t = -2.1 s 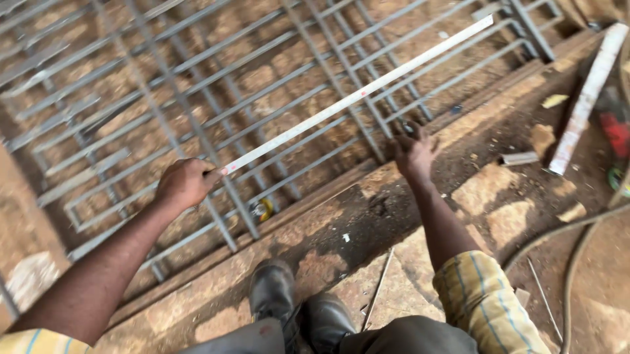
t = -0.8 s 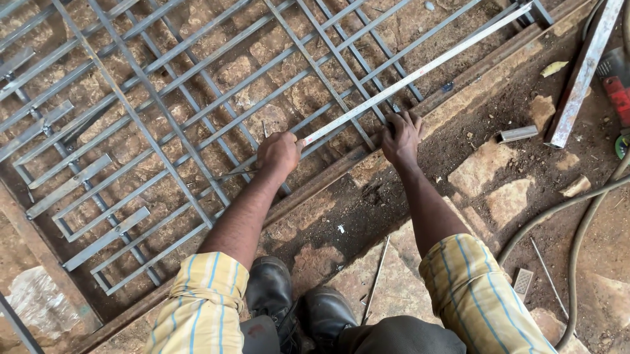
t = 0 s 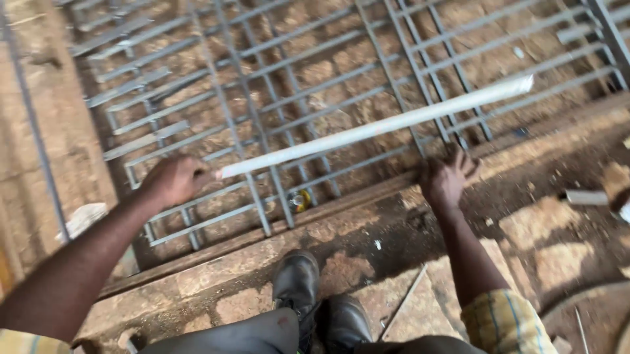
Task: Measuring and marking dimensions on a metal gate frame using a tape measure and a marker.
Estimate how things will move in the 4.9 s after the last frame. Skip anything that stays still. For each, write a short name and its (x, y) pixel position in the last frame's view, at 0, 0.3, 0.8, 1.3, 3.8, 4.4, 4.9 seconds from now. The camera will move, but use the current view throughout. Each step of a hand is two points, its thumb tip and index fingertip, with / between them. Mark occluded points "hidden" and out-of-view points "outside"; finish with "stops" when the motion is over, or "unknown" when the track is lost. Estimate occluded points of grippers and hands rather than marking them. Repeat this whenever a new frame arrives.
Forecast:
tape measure with extended white blade: (359, 134) (324, 147) (306, 169) (300, 168) hidden (410, 175) (405, 92)
thin square steel bar: (251, 108) (251, 108) (251, 108) (251, 108) (244, 160) (239, 159) (217, 158)
thin square steel bar: (389, 77) (385, 78) (397, 83) (399, 90) (315, 137) stops
left hand: (218, 176)/(207, 180) (199, 197)/(191, 196) (192, 204)/(184, 201) (186, 205)/(176, 203) (291, 239)/(280, 236) (294, 232)/(283, 233) (302, 233)/(279, 217)

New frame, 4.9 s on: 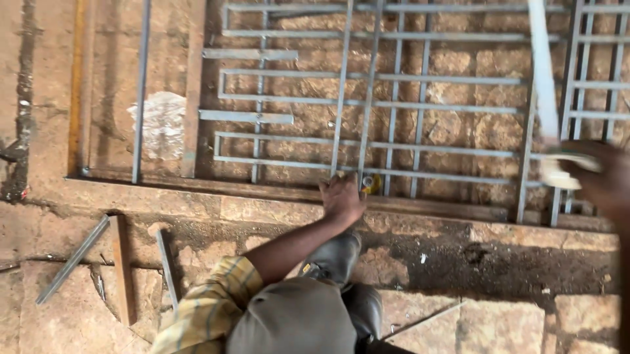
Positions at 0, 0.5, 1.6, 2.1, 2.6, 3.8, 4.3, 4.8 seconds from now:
tape measure with extended white blade: (546, 108) (350, 96) (346, 56) hidden hidden (461, 206) hidden hidden
thin square steel bar: (370, 88) (359, 59) (311, 81) (311, 81) (341, 128) (330, 127) (309, 130) (265, 147)
thin square steel bar: (343, 88) (343, 88) (326, 43) (321, 74) (306, 113) stops
left hand: (366, 198)/(350, 174) (362, 184)/(347, 160) (330, 165)/(321, 146) (332, 161)/(315, 157) (325, 199)/(317, 186) (310, 198)/(303, 186) (323, 196)/(306, 189) (247, 148)/(261, 150)
right hand: (560, 163)/(555, 149) (364, 130)/(358, 117) (414, 119)/(408, 107) unknown

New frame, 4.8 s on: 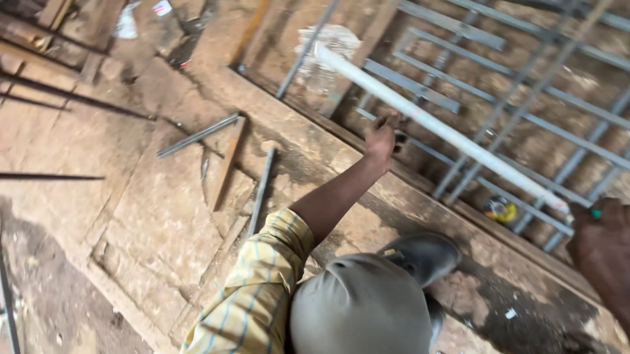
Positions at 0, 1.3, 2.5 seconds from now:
thin square steel bar: (504, 98) (486, 114) (471, 110)
left hand: (396, 110)/(404, 119) (438, 184)/(431, 180) (426, 177)/(417, 169)

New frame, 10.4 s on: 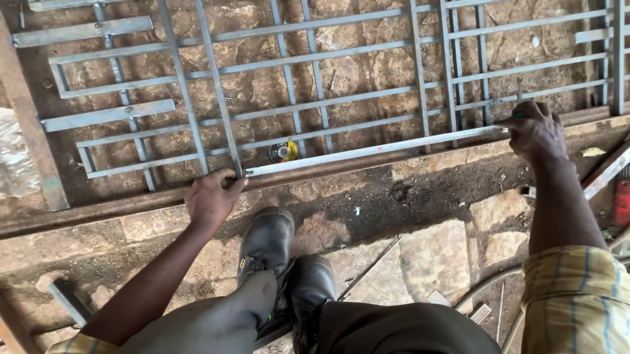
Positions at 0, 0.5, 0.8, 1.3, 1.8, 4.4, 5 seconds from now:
tape measure with extended white blade: (384, 148) (324, 154) (283, 157) (203, 164) (180, 170) (193, 69) (107, 192)
thin square steel bar: (218, 87) (214, 104) stops
thin square steel bar: (184, 87) (184, 87) (184, 87) (184, 87) (201, 101) (169, 104) (169, 104)
left hand: (245, 180)/(233, 174) (244, 172)/(203, 142) (148, 148)/(161, 147) (158, 178)/(163, 201) (240, 178)/(225, 173) (270, 181)/(246, 156) (274, 220)/(251, 186)

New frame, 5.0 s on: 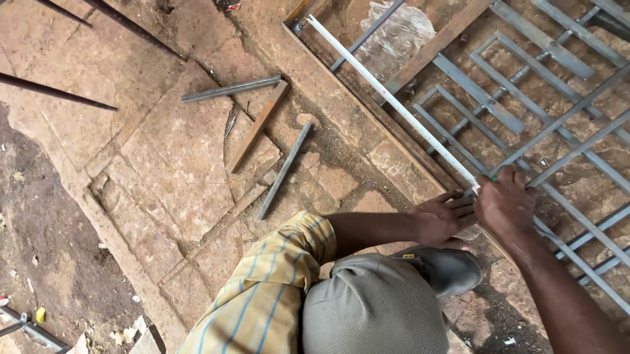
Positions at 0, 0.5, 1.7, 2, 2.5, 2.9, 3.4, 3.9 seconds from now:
tape measure with extended white blade: (399, 108) (406, 106) (421, 97) (443, 92) (583, 190) (522, 166) (532, 238) (527, 250)
thin square steel bar: (561, 118) (561, 118) (564, 130) (555, 134) (543, 141) stops
left hand: (466, 251)/(479, 214) (468, 243)/(481, 206) (476, 199)/(474, 200) (498, 162)/(498, 176) (570, 208)/(558, 222) (463, 174)/(454, 174) (438, 160)/(426, 148) (436, 159)/(439, 148)
right hand: (488, 197)/(478, 182) (504, 200)/(489, 182) (517, 200)/(506, 175) (525, 194)/(527, 173) outside outside outside outside

